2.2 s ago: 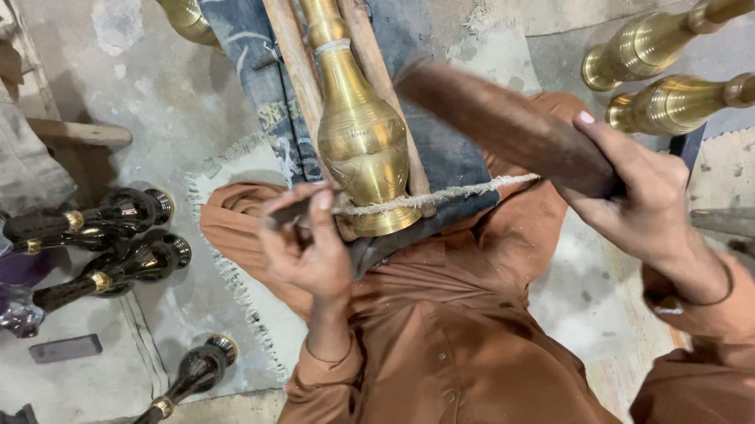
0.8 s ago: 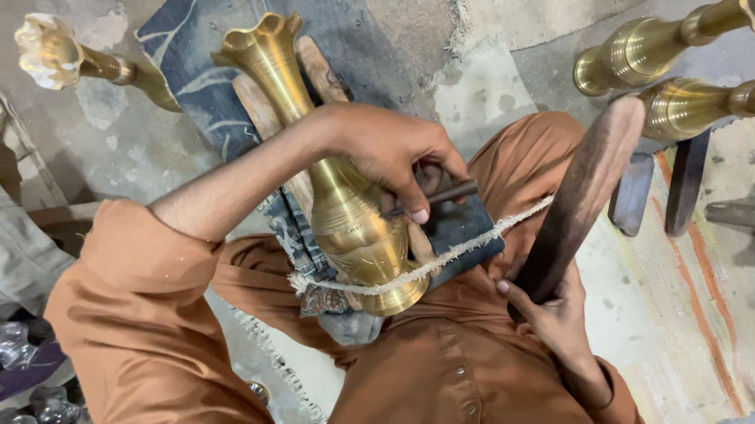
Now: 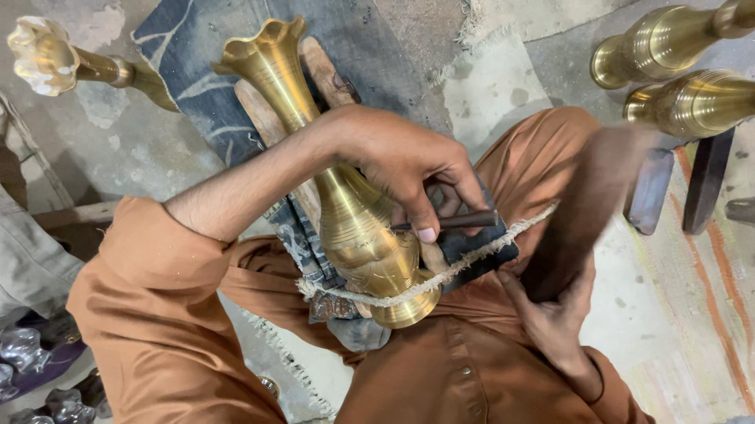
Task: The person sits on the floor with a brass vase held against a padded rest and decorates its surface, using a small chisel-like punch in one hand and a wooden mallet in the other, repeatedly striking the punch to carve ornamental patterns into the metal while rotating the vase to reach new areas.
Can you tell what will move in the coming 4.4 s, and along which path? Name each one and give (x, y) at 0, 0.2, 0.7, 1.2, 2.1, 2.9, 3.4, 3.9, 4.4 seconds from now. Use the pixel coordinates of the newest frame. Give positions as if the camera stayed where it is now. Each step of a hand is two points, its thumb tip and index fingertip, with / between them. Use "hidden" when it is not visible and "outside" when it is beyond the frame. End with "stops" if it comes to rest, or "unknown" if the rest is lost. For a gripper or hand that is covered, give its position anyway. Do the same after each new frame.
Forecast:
dark wooden mallet stick: (583, 214) (529, 218) (585, 213) (505, 222) (595, 199) (609, 184) (523, 202) (585, 108) (477, 137)
small metal chisel punch: (446, 223) (445, 224) (443, 221) (439, 219) (434, 216) (432, 216) (428, 209) (418, 190) (406, 181)
left hand: (430, 244)/(485, 236) (428, 245)/(487, 230) (425, 245)/(475, 236) (417, 245)/(457, 233) (419, 246)/(473, 227) (414, 243)/(474, 214) (407, 238)/(452, 203) (413, 224)/(448, 172) (406, 210)/(423, 156)
right hand: (509, 274)/(573, 237) (497, 279)/(571, 241) (497, 272)/(554, 229) (488, 279)/(537, 250) (498, 263)/(555, 219) (510, 249)/(555, 218) (510, 250)/(532, 209) (522, 217)/(567, 160) (529, 204)/(530, 136)

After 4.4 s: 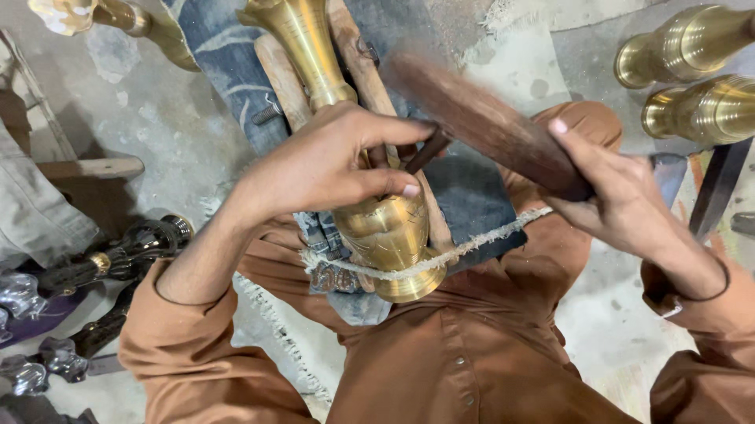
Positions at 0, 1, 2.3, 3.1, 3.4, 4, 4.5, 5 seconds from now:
dark wooden mallet stick: (493, 125) (475, 106) (564, 25) (559, 28) (467, 78) (641, 20) (640, 30) (599, 43)
small metal chisel punch: (420, 159) (399, 155) (386, 153) (385, 151) (385, 158) (382, 155) (382, 163) (379, 171)
left hand: (417, 189)/(439, 136) (405, 181)/(401, 143) (400, 176)/(376, 119) (398, 175)/(378, 115) (399, 179)/(379, 125) (395, 181)/(381, 125) (394, 185)/(378, 135) (394, 189)/(379, 142)
right hand: (538, 198)/(547, 127) (577, 158)/(560, 76) (588, 97)/outside (591, 93)/outside (589, 95)/(555, 12) (602, 86)/(601, 26) (593, 87)/(603, 12) (588, 103)/(588, 20)

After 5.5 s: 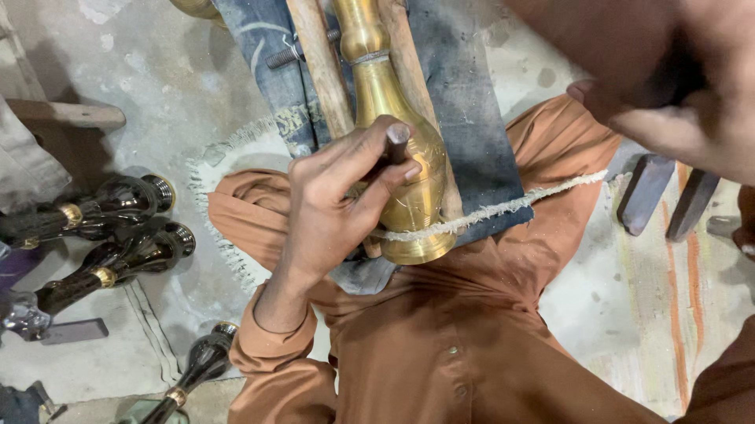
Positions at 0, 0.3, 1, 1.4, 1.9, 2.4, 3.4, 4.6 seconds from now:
dark wooden mallet stick: (602, 41) (444, 138) (584, 48) (451, 138) (452, 131) (453, 116) (611, 207) (526, 202)
small metal chisel punch: (396, 148) (398, 157) (403, 177) (404, 176) (406, 175) (408, 174) (473, 158) (463, 192)
left hand: (406, 166)/(396, 122) (402, 182)/(408, 158) (408, 181)/(408, 152) (411, 185)/(405, 161) (406, 187)/(408, 158) (395, 189)/(402, 160) (451, 183)/(503, 152) (439, 212)/(506, 203)
right hand: (603, 106)/(587, 32) (601, 120)/(578, 54) (613, 135)/(629, 51) (602, 125)/(582, 65) (587, 135)/(576, 57) (590, 137)/(586, 64) (511, 280)/(542, 250) (478, 258)/(506, 242)

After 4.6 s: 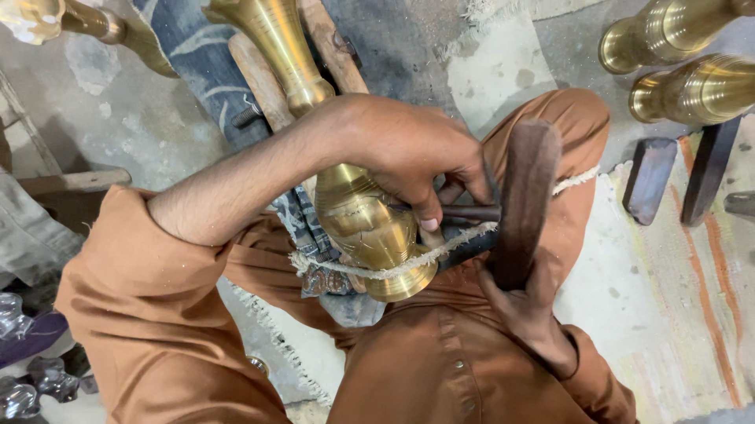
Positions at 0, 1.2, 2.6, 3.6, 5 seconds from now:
dark wooden mallet stick: (524, 205) (520, 206) (631, 177) (515, 166) (555, 52)
small metal chisel punch: (448, 212) (450, 200) (444, 199) (435, 184) (408, 150)
left hand: (426, 235)/(494, 217) (428, 229)/(493, 198) (416, 222)/(479, 190) (421, 216)/(468, 169) (404, 182)/(423, 121)
right hand: (483, 267)/(509, 248) (504, 254)/(560, 230) (513, 229)/(571, 208) (525, 215)/(587, 167) (560, 151)/(564, 59)

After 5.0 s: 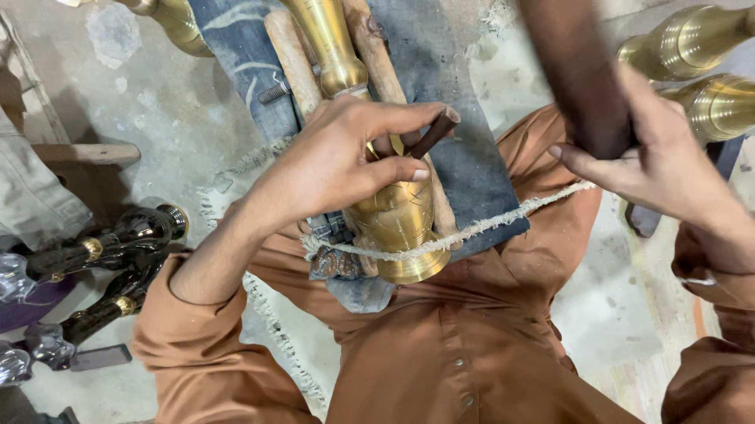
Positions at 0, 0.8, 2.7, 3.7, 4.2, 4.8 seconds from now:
dark wooden mallet stick: (574, 59) (540, 40) (532, 69) (413, 126) (415, 145) (419, 167)
small metal chisel punch: (427, 141) (400, 129) (366, 166) (365, 178) (359, 178) hidden
left hand: (420, 172)/(444, 113) (412, 155)/(395, 94) (389, 170)/(370, 157) (386, 174)/(374, 171) (385, 177)/(370, 173) (384, 186)/(369, 187)
right hand: (571, 156)/(584, 65) (584, 121)/(581, 4) (642, 91)/(622, 17) (529, 99)/(492, 67) unknown

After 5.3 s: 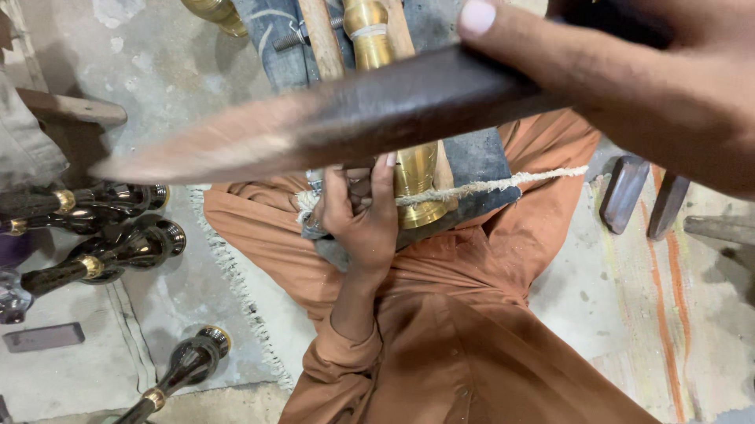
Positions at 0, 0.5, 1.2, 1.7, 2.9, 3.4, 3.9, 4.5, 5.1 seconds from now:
dark wooden mallet stick: (377, 112) (359, 130) (429, 159) (446, 126) (364, 80) (383, 74) (434, 157) (478, 161) (474, 172)
small metal chisel punch: hidden hidden hidden hidden (378, 170) (385, 177) (384, 216) hidden hidden
left hand: (386, 157)/(372, 161) (385, 168)/(370, 167) (390, 184)/(374, 181) (385, 177)/(370, 183) (399, 168)/(386, 159) (402, 175)/(392, 171) (402, 191)/(391, 164) (408, 189)/(401, 176) (402, 198)/(400, 188)
right hand: (527, 85)/(520, 57) (518, 98)/(531, 77) (532, 137)/(560, 83) (552, 88)/(560, 80) (596, 122)/(581, 66) (621, 133)/(551, 100) (595, 136)/(566, 106) (609, 136)/(569, 104) (616, 155)/(575, 114)

